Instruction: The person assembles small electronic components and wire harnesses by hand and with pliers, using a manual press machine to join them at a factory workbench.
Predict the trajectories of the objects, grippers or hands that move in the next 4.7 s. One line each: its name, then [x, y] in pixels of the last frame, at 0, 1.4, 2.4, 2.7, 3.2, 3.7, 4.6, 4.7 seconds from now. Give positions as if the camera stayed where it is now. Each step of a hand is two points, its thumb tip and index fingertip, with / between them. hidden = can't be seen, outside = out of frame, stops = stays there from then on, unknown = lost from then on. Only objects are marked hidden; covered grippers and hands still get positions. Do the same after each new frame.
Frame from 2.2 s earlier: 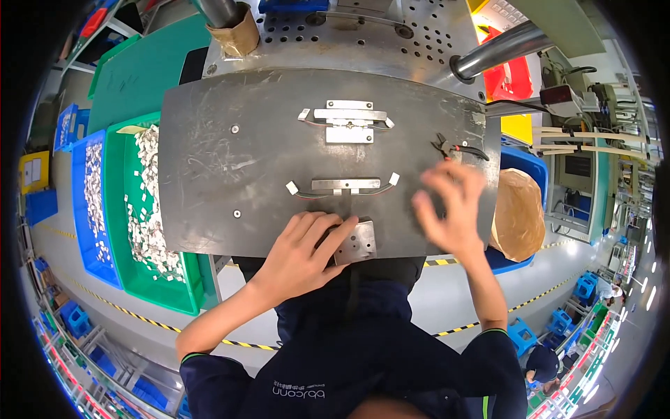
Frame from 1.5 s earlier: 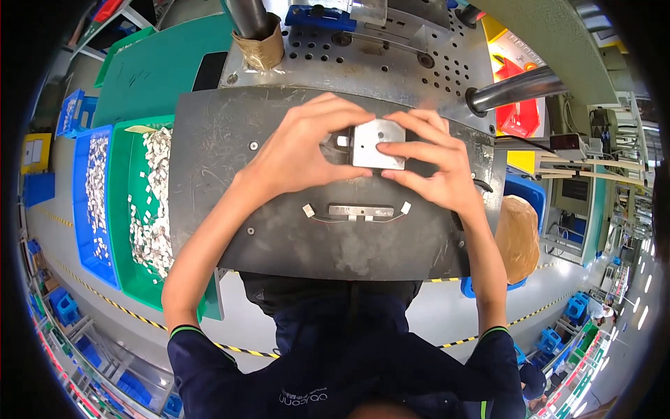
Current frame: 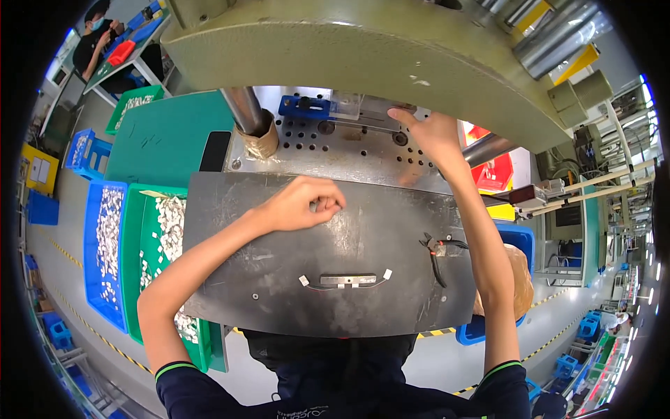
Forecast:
thin wire with white connectors: [320, 288] [320, 288] [320, 288] [320, 288] [320, 288] [320, 288] [332, 327] [332, 321]
left hand: [334, 211]/[342, 205] [309, 387]/[316, 378] [275, 331]/[270, 330] [283, 316]/[278, 313] [284, 319]/[279, 320] [316, 336]/[313, 331] [324, 319]/[326, 317] [325, 316]/[325, 314]
right hand: [386, 113]/[405, 93] [412, 314]/[405, 316] [408, 315]/[410, 309] [414, 286]/[415, 279] [416, 291]/[417, 281] [414, 318]/[416, 308] [333, 326]/[332, 317] [333, 325]/[333, 316]

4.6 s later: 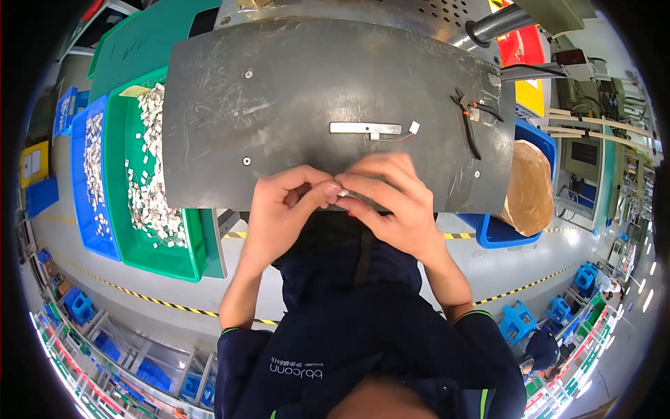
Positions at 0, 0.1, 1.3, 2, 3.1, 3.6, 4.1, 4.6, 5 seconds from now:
metal wire holder bar: [365, 129] [365, 129] [375, 123] [376, 126] [368, 122] [374, 121] [371, 122] [372, 53] [372, 54]
thin wire with white connectors: [345, 194] [346, 186] [374, 169] [368, 160] [364, 150] [360, 151] [358, 146] [360, 65] [359, 66]
thin wire with white connectors: [398, 138] [398, 138] [404, 113] [409, 139] [408, 116] [398, 143] [392, 141] [380, 59] [383, 60]
left hand: [335, 186]/[337, 185] [336, 182]/[337, 180] [356, 146]/[350, 129] [356, 141]/[349, 128] [351, 135]/[350, 121] [349, 134]/[350, 118] [361, 126]/[362, 119] [364, 68]/[359, 46] [357, 68]/[350, 64]
right hand: [347, 196]/[346, 179] [346, 195]/[347, 180] [383, 143]/[397, 140] [434, 140]/[432, 133] [389, 132]/[392, 108] [459, 102]/[457, 83] [377, 130]/[376, 116] [376, 66]/[384, 51] [380, 73]/[390, 64]

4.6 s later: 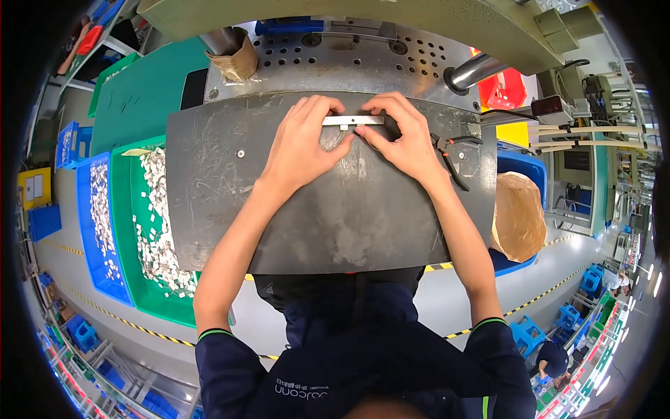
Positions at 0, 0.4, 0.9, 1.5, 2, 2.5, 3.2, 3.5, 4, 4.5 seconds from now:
thin wire with white connectors: [343, 129] [344, 129] [344, 128] [337, 131] [326, 134] [339, 131] stops
thin wire with white connectors: [360, 129] [363, 128] [362, 128] [365, 130] [375, 131] [366, 129] [361, 128] [361, 129] [361, 128] [379, 131]
left hand: [347, 134]/[341, 113] [341, 134]/[334, 131] [338, 133]/[337, 127] [328, 138]/[327, 132] [311, 137]/[307, 134] [328, 139]/[330, 130] [337, 136]/[337, 130] [338, 138]/[337, 132] [337, 134]/[336, 128] [337, 133]/[336, 130]
right hand: [359, 131]/[365, 115] [363, 136]/[371, 127] [364, 133]/[367, 127] [374, 138]/[377, 129] [387, 136]/[392, 127] [373, 139]/[378, 129] [366, 136]/[370, 127] [366, 137]/[370, 130] [364, 133]/[369, 127] [390, 108]/[396, 104]

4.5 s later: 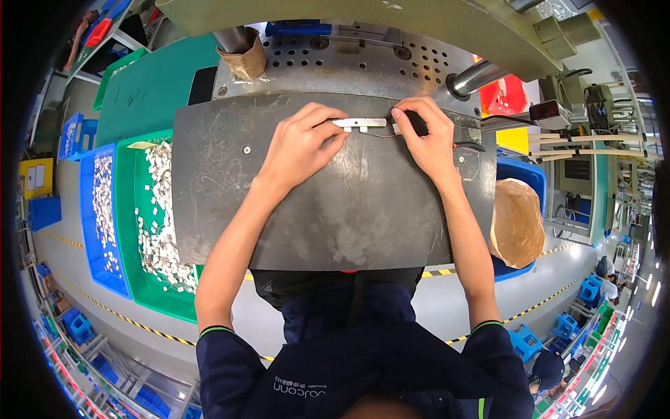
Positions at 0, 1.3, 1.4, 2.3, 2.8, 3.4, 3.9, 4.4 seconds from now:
square steel die cover block: hidden hidden hidden [362, 198] [448, 125] stops
grooved steel die base plate: hidden hidden hidden [343, 195] [363, 160] [357, 153] stops
metal bar with two wires: hidden hidden hidden hidden [370, 152] [355, 143] [360, 153] [358, 199]
thin wire with white connectors: [347, 130] hidden hidden [327, 119] stops
left hand: [341, 134]/[340, 132] [348, 124]/[343, 107] [345, 121]/[341, 106] [330, 212]/[336, 181] [344, 178]/[340, 146] [318, 155]/[331, 137] [322, 148]/[328, 142] [319, 197]/[325, 185]
right hand: [393, 112]/[399, 109] outside outside [360, 213]/[366, 170] [432, 133]/[448, 108] [383, 148]/[379, 131] [398, 140]/[387, 146] [390, 205]/[387, 189]

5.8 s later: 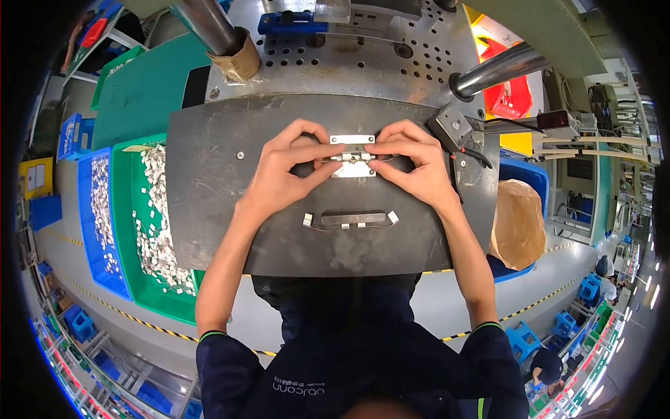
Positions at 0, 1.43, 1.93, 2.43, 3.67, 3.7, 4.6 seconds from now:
black and red pliers: [463, 159] [463, 159] [463, 159] [495, 189] [521, 226] [521, 226] [474, 242]
square steel die cover block: [450, 128] [450, 128] [450, 128] [443, 136] [443, 152] [451, 154] [432, 207]
metal wire holder bar: [354, 155] [353, 149] [369, 150] [354, 150] stops
left hand: [333, 164]/[342, 145] [342, 154]/[345, 144] [355, 157]/[353, 134] [423, 151]/[445, 121] [428, 167]/[441, 131] [431, 167]/[443, 132] [438, 230]/[432, 186]
right hand: [374, 167]/[368, 150] [361, 155]/[357, 139] [435, 171]/[479, 136] [471, 198]/[481, 194] [532, 226]/[518, 226] [529, 228]/[516, 230] [438, 241]/[436, 252]

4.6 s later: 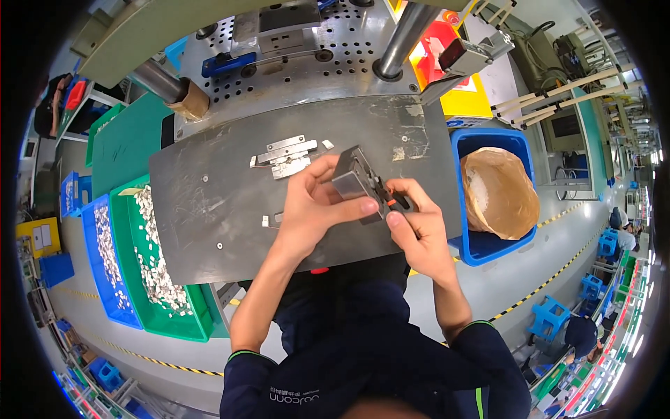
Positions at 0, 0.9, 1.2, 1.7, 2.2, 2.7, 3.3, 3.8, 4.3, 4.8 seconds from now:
black and red pliers: [395, 199] [417, 168] [385, 153] stops
square steel die cover block: [359, 182] [332, 245] [328, 249] [296, 157] [298, 155] [299, 37] [287, 36] hidden hidden hidden
grooved steel die base plate: [289, 159] [289, 159] [289, 159] [289, 159] [300, 170] [303, 47] [291, 44] hidden hidden hidden
left hand: [372, 203]/[358, 164] [327, 266]/[325, 232] [322, 270]/[318, 234] [295, 187]/[285, 138] [293, 179]/[284, 136] [289, 62]/[283, 28] [280, 139]/[287, 130] [284, 146]/[291, 142] [286, 141]/[292, 135] [262, 308]/[258, 307]
right hand: [386, 217]/[391, 230] [424, 177]/[424, 170] [346, 268]/[331, 232] [322, 186]/[307, 163] [315, 174]/[297, 130] [307, 61]/[311, 29] [302, 32]/[309, 15] [298, 13]/[306, 2] [289, 11]/[298, 9] [418, 292]/[422, 291]

